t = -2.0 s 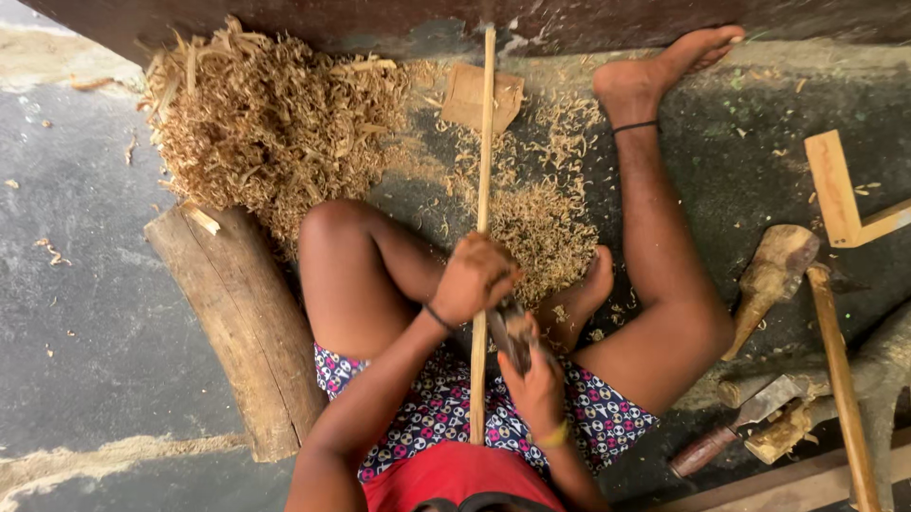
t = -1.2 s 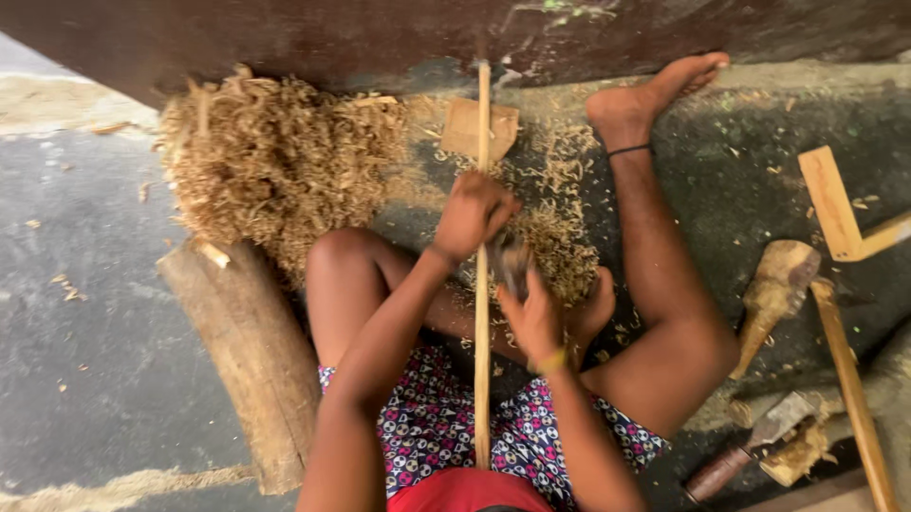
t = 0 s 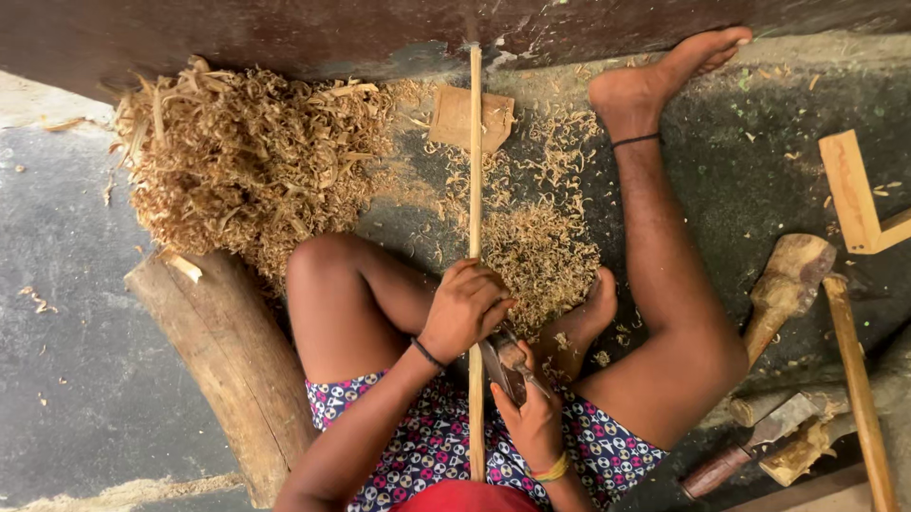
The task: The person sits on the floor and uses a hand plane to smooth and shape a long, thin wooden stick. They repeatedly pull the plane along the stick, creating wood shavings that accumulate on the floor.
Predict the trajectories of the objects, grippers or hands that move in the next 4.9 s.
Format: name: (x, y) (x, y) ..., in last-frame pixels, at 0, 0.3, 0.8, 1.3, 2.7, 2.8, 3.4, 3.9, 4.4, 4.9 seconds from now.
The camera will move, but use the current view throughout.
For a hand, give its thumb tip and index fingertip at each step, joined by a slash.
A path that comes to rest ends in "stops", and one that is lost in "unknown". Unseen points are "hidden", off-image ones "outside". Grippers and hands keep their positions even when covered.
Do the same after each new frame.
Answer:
metal hand plane: (501, 356) (499, 239) (502, 315) (500, 248) (491, 330) (489, 357) (503, 175) (495, 339) (500, 168) (490, 331)
left hand: (510, 299)/(501, 294) (510, 190)/(500, 189) (506, 269)/(501, 262) (506, 196)/(498, 193) (497, 276)/(492, 273) (494, 301)/(486, 297) (515, 122)/(506, 124) (504, 282)/(491, 280) (509, 113)/(502, 115) (494, 277)/(484, 273)
right hand: (493, 376)/(518, 337) (494, 275)/(514, 248) (496, 347)/(523, 308) (496, 285)/(513, 263) (489, 356)/(513, 315) (487, 383)/(509, 341) (502, 217)/(522, 183) (492, 361)/(518, 317) (498, 206)/(520, 173) (492, 358)/(515, 312)

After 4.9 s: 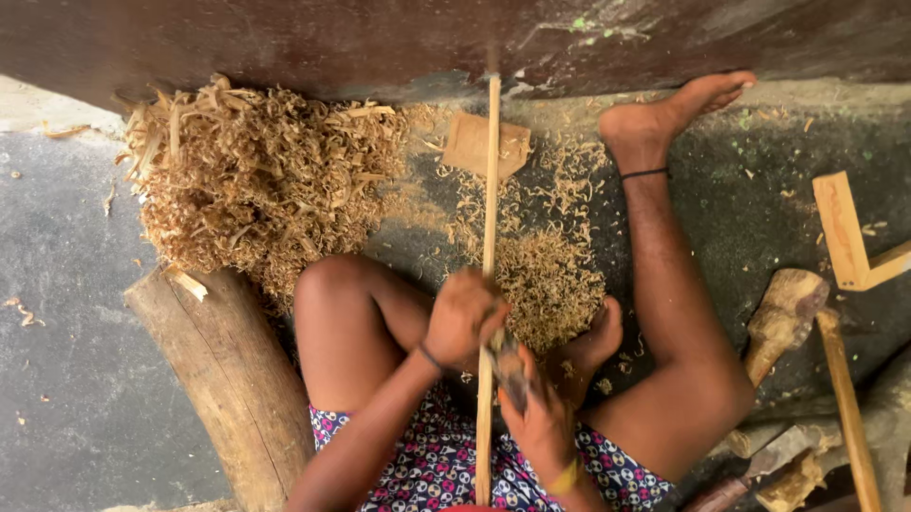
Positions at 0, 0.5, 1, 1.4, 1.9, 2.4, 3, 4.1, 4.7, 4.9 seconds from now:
metal hand plane: (501, 356) (517, 231) (513, 302) (517, 202) (542, 380) (589, 327) (506, 365) (517, 313) (514, 235) (511, 377)
long thin wooden stick: (488, 270) (488, 270) (488, 270) (488, 270) (493, 313) (493, 304) stops
left hand: (507, 301)/(497, 297) (524, 179)/(523, 178) (525, 246)/(520, 239) (535, 140)/(527, 139) (485, 304)/(465, 279) (499, 286)/(507, 294) (497, 332)/(482, 282) (519, 267)/(518, 253) (516, 186)/(508, 174) (507, 324)/(502, 312)
right hand: (502, 383)/(526, 337) (512, 270)/(542, 225) (505, 330)/(534, 291) (510, 234)/(529, 204) (542, 400)/(556, 370) (579, 358)/(603, 325) (508, 404)/(518, 394) (512, 346)/(534, 305) (516, 273)/(526, 244) (507, 399)/(522, 370)

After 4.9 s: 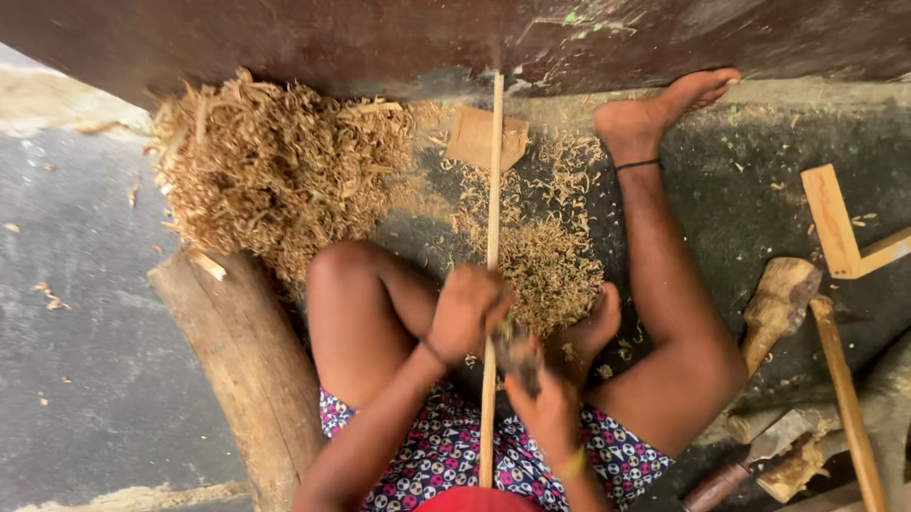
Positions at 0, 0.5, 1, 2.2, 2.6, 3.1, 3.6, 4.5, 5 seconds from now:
metal hand plane: (512, 348) (519, 227) (530, 371) (537, 360) (535, 359) (520, 396) (529, 266) (519, 243) (519, 390)
long thin wooden stick: (492, 263) (492, 263) (492, 263) (493, 283) (491, 277) (488, 266) stops
left hand: (508, 297)/(504, 285) (526, 179)/(519, 179) (539, 316)/(534, 300) (485, 329)/(499, 349) (486, 332)/(500, 349) (528, 369)/(515, 333) (553, 223)/(531, 228) (537, 195)/(509, 208) (536, 341)/(512, 347)
right hand: (510, 371)/(523, 343) (516, 261)/(531, 235) (531, 388)/(537, 365) (538, 393)/(546, 369) (537, 391)/(546, 367) (511, 423)/(523, 407) (518, 297)/(530, 284) (509, 273)/(522, 258) (512, 408)/(528, 384)

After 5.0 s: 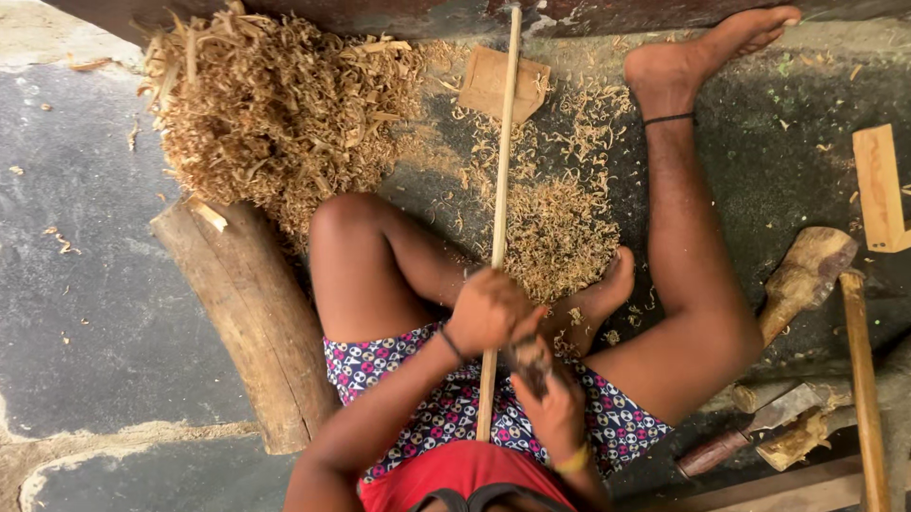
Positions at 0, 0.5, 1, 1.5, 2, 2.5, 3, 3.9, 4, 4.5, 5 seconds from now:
metal hand plane: (522, 353) (531, 155) (520, 345) (532, 168) (526, 351) (530, 187) (526, 311) (524, 307) (524, 247) (534, 244) (528, 234)
left hand: (542, 305)/(517, 310) (555, 99)/(532, 112) (549, 295)/(524, 298) (555, 117)/(534, 126) (554, 307)/(531, 305) (560, 144)/(530, 152) (548, 271)/(526, 275) (551, 264)/(528, 266) (548, 204)/(525, 212) (550, 199)/(532, 203) (541, 190)/(518, 201)
right hand: (514, 370)/(531, 347) (528, 194)/(541, 178) (511, 366)/(523, 362) (526, 203)/(540, 187) (513, 368)/(525, 359) (521, 222)/(536, 204) (516, 336)/(531, 314) (515, 329)/(526, 321) (517, 275)/(528, 271) (521, 270)/(534, 259) (523, 265)/(537, 259)

